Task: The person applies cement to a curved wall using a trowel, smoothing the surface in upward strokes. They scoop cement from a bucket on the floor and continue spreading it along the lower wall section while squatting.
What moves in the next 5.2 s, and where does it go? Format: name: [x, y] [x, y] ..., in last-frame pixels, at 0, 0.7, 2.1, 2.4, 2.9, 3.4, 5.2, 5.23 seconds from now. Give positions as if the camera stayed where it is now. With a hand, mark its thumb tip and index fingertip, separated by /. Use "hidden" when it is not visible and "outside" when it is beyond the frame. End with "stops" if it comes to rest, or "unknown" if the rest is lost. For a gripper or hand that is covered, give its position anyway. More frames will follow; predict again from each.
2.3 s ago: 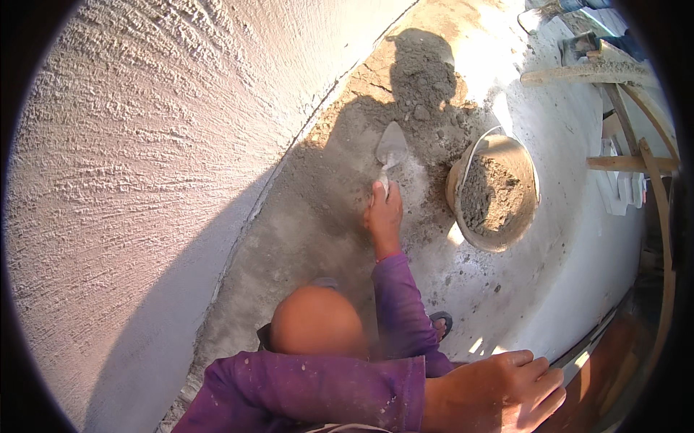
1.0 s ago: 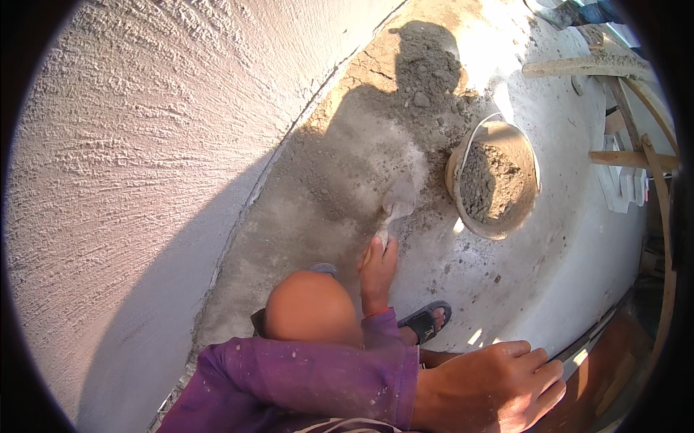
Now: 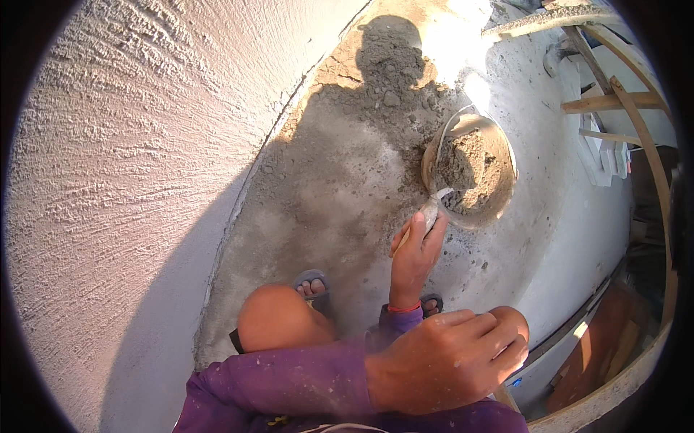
metal trowel with pale handle: [450, 189] [322, 183] [382, 154] [327, 162] [339, 137] [403, 229] [383, 174] [388, 177]
left hand: [500, 361]/[506, 341] [502, 383]/[494, 380] [459, 376]/[481, 353] [335, 386]/[347, 351] [347, 385]/[370, 344] [298, 380]/[314, 340] [284, 338]/[298, 299] [286, 334]/[301, 293]
right hand: [417, 214]/[419, 207] [309, 204]/[310, 205] [379, 177]/[382, 182] [316, 170]/[317, 175] [347, 150]/[335, 151] [408, 263]/[411, 257] [374, 193]/[380, 189] [375, 199]/[381, 195]

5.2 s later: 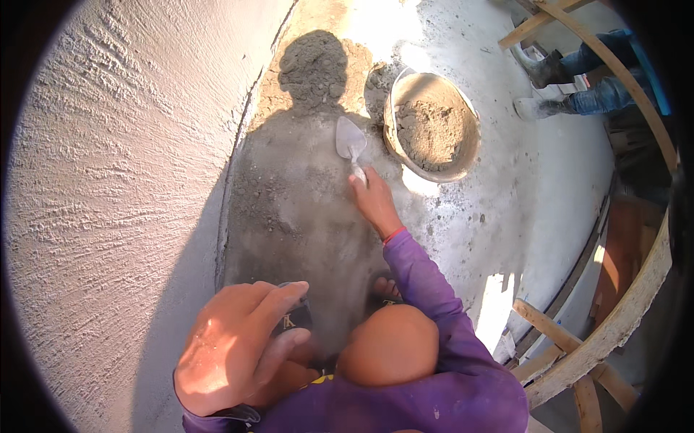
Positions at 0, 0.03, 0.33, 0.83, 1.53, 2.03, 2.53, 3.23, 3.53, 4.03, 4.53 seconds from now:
metal trowel with pale handle: [354, 155] [359, 156] [416, 226] [427, 194] [442, 140] [429, 177] [439, 204] [446, 210] [445, 208] [404, 159] [577, 193]
cement bucket with wire handle: [432, 127] [432, 127] [458, 126] [401, 129] [315, 182] [302, 187] stops
left hand: [304, 334]/[303, 283] [304, 328]/[303, 275] [408, 113]/[385, 103] [365, 124]/[351, 137] [363, 166]/[346, 142] [461, 193]/[450, 207] [458, 227]/[447, 237] [467, 225]/[457, 234] [467, 223]/[454, 235] [432, 183]/[426, 193] [590, 244]/[587, 223]
right hand: [350, 175]/[355, 171] [353, 180]/[358, 177] [401, 246]/[406, 241] [438, 268]/[450, 258] [419, 175]/[426, 160] [474, 320]/[475, 304] [451, 389]/[445, 379] [493, 392]/[484, 368] [480, 390]/[472, 368] [459, 360]/[481, 347] [520, 263]/[528, 252]

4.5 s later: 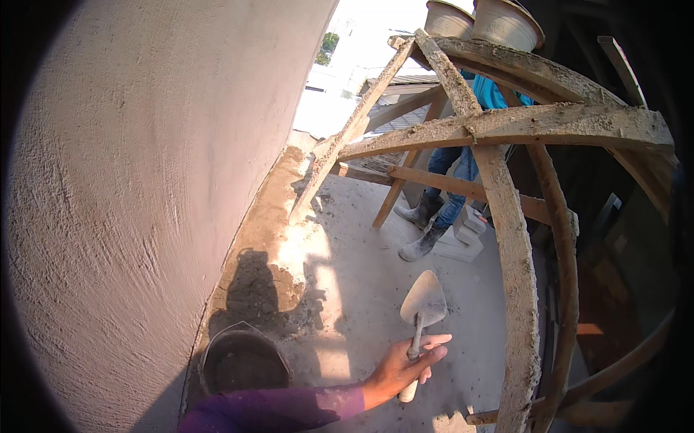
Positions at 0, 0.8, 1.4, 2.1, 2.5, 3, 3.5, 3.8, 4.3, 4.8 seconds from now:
metal trowel with pale handle: [419, 328] [378, 324] [324, 324] [373, 388] [363, 413] [415, 398] [399, 381] [398, 373] [386, 354] [365, 337]
cement bucket with wire handle: [244, 368] [244, 368] [244, 368] [250, 361] [299, 326] [302, 344] [232, 348] [221, 347] [226, 353] [213, 356]
left hand: [441, 351]/[445, 340] [404, 343]/[405, 337] [338, 335]/[328, 346] [236, 390]/[237, 389] [282, 350]/[283, 348] [269, 364]/[271, 366] [202, 384]/[204, 383] [191, 385]/[192, 381] [193, 390]/[194, 389] [185, 393]/[187, 392]
right hand: [442, 398]/[451, 387] outside [324, 354]/[322, 337] [375, 399]/[380, 399] [364, 424]/[368, 423] [415, 401]/[414, 404] [397, 384]/[400, 386] [395, 383]/[399, 385] [388, 365]/[391, 367] [370, 345]/[373, 347]

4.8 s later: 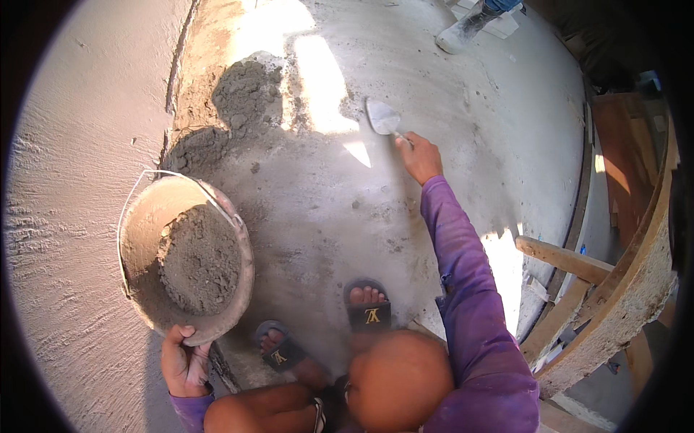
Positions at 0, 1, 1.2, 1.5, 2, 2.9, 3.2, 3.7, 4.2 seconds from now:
metal trowel with pale handle: [391, 128] [310, 118] [395, 84] [285, 115] [308, 128] [360, 209] [348, 205] [249, 150] [289, 116]
cement bucket with wire handle: [186, 260] [201, 266] [208, 265] [199, 268] [195, 245] [376, 93] [387, 100] [355, 129] [355, 129]
left hand: [186, 327]/[189, 320] [197, 331]/[198, 326] [200, 337]/[203, 327] [197, 338]/[198, 330] [193, 316]/[195, 310] [351, 136]/[355, 130] [367, 125]/[369, 135] [274, 290]/[298, 286] [307, 265]/[319, 249]
right hand: [401, 140]/[405, 140] [336, 118]/[340, 116] [377, 89]/[379, 94] [302, 120]/[308, 118] [334, 125]/[337, 122] [357, 222]/[361, 210] [350, 214]/[355, 201] [254, 162]/[258, 150] [301, 139]/[294, 129]

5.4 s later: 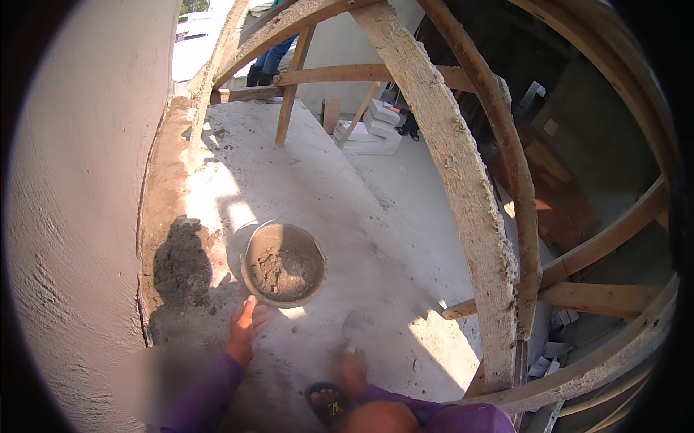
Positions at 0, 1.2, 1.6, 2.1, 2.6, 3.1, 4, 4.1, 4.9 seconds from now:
metal trowel with pale handle: [354, 334] [208, 313] [190, 296] [258, 272] [294, 287] [222, 324] [228, 272] [269, 270] [188, 262]
left hand: [247, 297]/[254, 301] outside outside outside outside outside stops
right hand: [339, 355]/[346, 351] [215, 325]/[217, 314] [192, 306]/[192, 304] [272, 298]/[269, 285] [302, 317]/[308, 302] [223, 339]/[229, 343] [242, 304]/[241, 299] [277, 298]/[279, 286] [193, 270]/[193, 277]

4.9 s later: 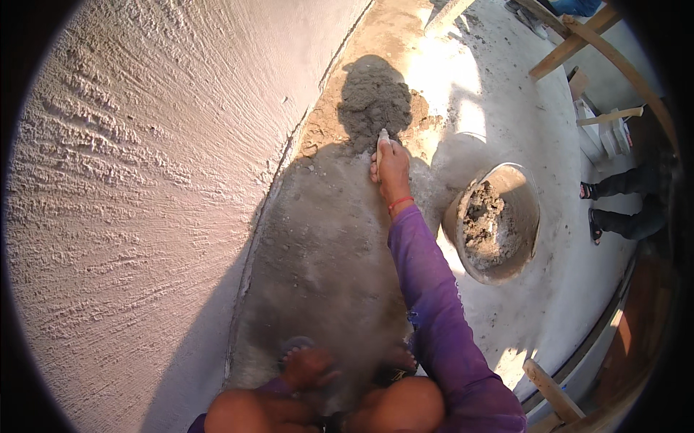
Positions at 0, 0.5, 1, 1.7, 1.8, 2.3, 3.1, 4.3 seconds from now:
metal trowel with pale handle: [384, 130] [479, 166] [473, 215] [362, 140] [370, 142] [512, 223] [514, 256] [348, 139]
right hand: [385, 142]/[378, 149] [479, 205]/[468, 196] [453, 267]/[460, 249] [358, 148]/[351, 149] [372, 154]/[363, 153] [502, 256]/[515, 239] [485, 288]/[495, 285] [345, 150]/[342, 154]

